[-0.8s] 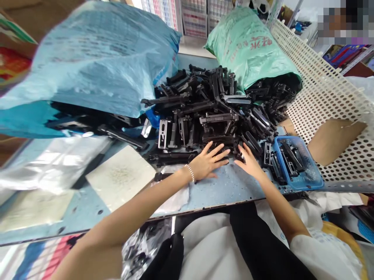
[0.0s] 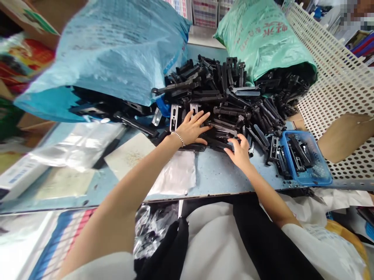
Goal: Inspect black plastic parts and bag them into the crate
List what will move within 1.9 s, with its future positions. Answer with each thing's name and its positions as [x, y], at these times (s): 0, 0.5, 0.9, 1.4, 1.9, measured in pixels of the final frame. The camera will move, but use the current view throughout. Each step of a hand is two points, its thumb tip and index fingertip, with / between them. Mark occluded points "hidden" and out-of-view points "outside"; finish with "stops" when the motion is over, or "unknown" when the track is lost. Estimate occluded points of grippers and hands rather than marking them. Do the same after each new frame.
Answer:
heap of black plastic parts: [219, 107] [216, 103] [221, 103] [219, 98] [219, 104]
long black plastic part: hidden [209, 152] [209, 152] [216, 159] [215, 156]
left hand: [206, 141]/[212, 128] [198, 139]/[199, 132] [205, 77]/[196, 56] [213, 101]/[207, 79] [222, 162]/[219, 160]
right hand: [225, 148]/[228, 141] [221, 120]/[227, 117] [218, 95]/[218, 95] [218, 173]/[217, 156] [223, 167]/[221, 151]

